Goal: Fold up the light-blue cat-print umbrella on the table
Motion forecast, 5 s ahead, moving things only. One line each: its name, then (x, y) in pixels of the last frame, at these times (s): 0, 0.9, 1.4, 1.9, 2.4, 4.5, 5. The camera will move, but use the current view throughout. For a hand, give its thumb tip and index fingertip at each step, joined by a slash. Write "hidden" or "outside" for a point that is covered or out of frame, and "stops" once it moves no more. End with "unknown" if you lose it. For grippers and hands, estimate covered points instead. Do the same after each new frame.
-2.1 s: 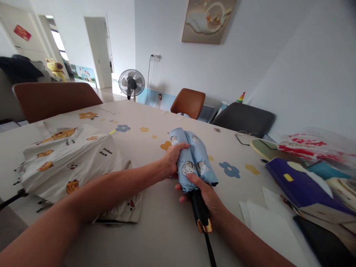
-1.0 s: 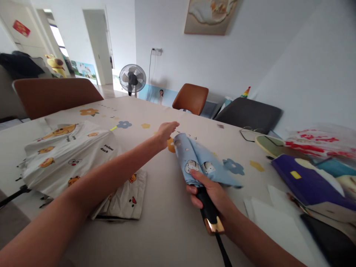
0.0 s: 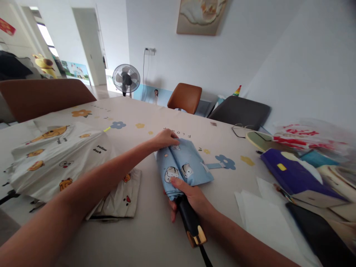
light-blue cat-print folding umbrella: (178, 175) (177, 169) (176, 171) (174, 176) (189, 164) (188, 167) (181, 173)
left hand: (179, 143)/(180, 142) (161, 125)/(161, 122) (182, 155)/(185, 158) (175, 173)/(175, 171) (188, 140)/(191, 139) unknown
right hand: (172, 176)/(166, 193) (172, 177)/(173, 188) (170, 180)/(174, 190) (182, 166)/(180, 195) (184, 170)/(187, 186) (183, 169)/(180, 179) (177, 173)/(178, 187)

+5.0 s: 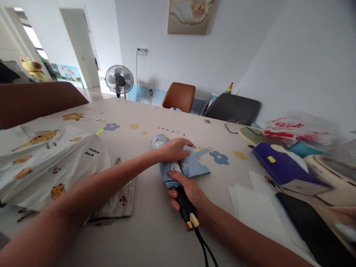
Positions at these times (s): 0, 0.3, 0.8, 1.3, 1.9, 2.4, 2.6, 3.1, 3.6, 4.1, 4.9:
light-blue cat-print folding umbrella: (175, 171) (176, 170) (176, 168) (175, 167) (173, 163) (172, 164) (173, 166) (178, 161) (177, 165) (172, 163) (172, 169)
left hand: (189, 151)/(195, 146) (194, 159)/(202, 161) (200, 144)/(205, 145) (167, 143)/(170, 146) (149, 161)/(148, 167) (143, 164)/(143, 168) (142, 164)/(147, 169) (174, 174)/(179, 156) (177, 140)/(172, 140) (168, 137)/(165, 135) (165, 144)/(162, 144)
right hand: (170, 171)/(172, 184) (171, 170)/(170, 183) (171, 170)/(171, 181) (169, 170)/(171, 178) (180, 160)/(171, 179) (170, 169)/(174, 182) (170, 173)/(175, 184) (170, 173)/(171, 180) (164, 182)/(167, 188) (169, 171)/(163, 173) (171, 168)/(163, 170)

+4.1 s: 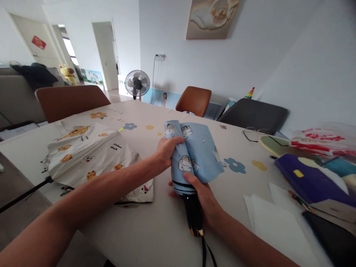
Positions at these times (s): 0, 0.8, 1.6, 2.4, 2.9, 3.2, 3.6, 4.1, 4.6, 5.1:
light-blue cat-print folding umbrella: (188, 165) (186, 170) (185, 172) (186, 174) (187, 172) (190, 169) (191, 170) (187, 168) (189, 171) (186, 169)
left hand: (185, 140)/(181, 138) (181, 146)/(178, 146) (174, 143)/(170, 142) (197, 154)/(201, 155) (206, 154)/(208, 157) (192, 135)/(197, 133) (173, 151)/(177, 156) (158, 155)/(160, 158) (159, 162)/(157, 166) (157, 159)/(158, 165)
right hand: (185, 171)/(178, 174) (186, 169)/(178, 170) (182, 174)/(178, 183) (185, 172)/(179, 178) (186, 172)/(179, 179) (186, 171)/(179, 177) (187, 172)/(178, 174) (184, 175)/(179, 181) (194, 165)/(185, 181) (186, 175)/(189, 190)

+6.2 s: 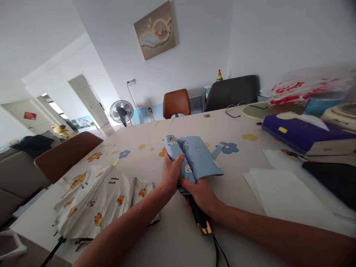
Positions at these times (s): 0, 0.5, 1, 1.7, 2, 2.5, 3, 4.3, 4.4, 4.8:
light-blue cat-print folding umbrella: (188, 169) (184, 168) (181, 168) (182, 170) (180, 174) (183, 178) (182, 178) (182, 176) (181, 176) (180, 174)
left hand: (183, 154)/(180, 153) (177, 151)/(184, 153) (173, 150)/(179, 153) (174, 152)/(180, 155) (165, 149)/(167, 152) (170, 154)/(174, 148) (191, 159)/(200, 158) (165, 154)/(172, 150) (163, 156)/(170, 154) (153, 170)/(157, 171)
right hand: (180, 180)/(180, 184) (178, 180)/(183, 190) (180, 173)/(177, 177) (178, 176)/(177, 184) (177, 178)/(176, 191) (178, 178)/(175, 190) (179, 177)/(173, 193) (178, 177)/(174, 188) (178, 178)/(174, 189) (179, 178)/(176, 185)

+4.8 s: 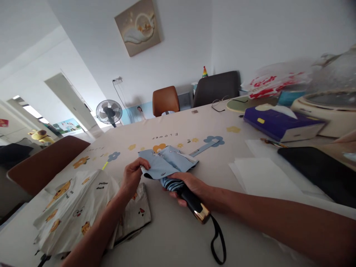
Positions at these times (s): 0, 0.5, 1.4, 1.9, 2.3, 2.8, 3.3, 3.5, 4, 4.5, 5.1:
light-blue cat-print folding umbrella: (170, 171) (172, 172) (174, 159) (172, 160) (167, 171) (164, 172) (165, 172) (164, 173) (166, 175) (165, 182) (161, 177)
left hand: (143, 170)/(147, 171) (146, 172)/(148, 176) (160, 169)/(156, 151) (160, 146)/(158, 140) (148, 146)/(156, 146) (146, 147)/(148, 147) (146, 149)/(146, 150) (149, 150)/(149, 151) (148, 147)/(150, 149) (148, 148)/(150, 147) (146, 148)/(145, 150)
right hand: (169, 175)/(166, 182) (172, 164)/(171, 184) (169, 173)/(168, 173) (166, 181)/(164, 173) (162, 185)/(166, 187) (162, 179)/(164, 184) (170, 164)/(168, 157) (162, 178)/(168, 167) (164, 188)/(167, 182) (159, 187)/(164, 185) (149, 179)/(155, 179)

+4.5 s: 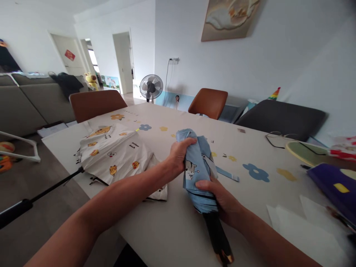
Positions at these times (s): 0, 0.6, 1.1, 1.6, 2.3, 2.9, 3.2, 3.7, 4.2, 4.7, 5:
light-blue cat-print folding umbrella: (199, 179) (194, 173) (199, 175) (194, 174) (196, 174) (195, 178) (197, 177) (195, 177) (202, 175) (196, 176) (196, 174)
left hand: (197, 140)/(195, 140) (191, 138)/(188, 140) (195, 135)/(200, 143) (201, 137)/(195, 142) (192, 133)/(195, 138) (197, 136)/(194, 140) (190, 128)/(198, 134) (194, 133)/(192, 136) (191, 127)/(204, 135) (197, 133)/(197, 139) (198, 133)/(196, 137)
right hand: (194, 181)/(195, 181) (185, 167)/(187, 171) (198, 163)/(193, 169) (194, 163)/(187, 171) (199, 164)/(189, 174) (194, 164)/(186, 177) (202, 163)/(188, 174) (193, 164)/(190, 171) unknown

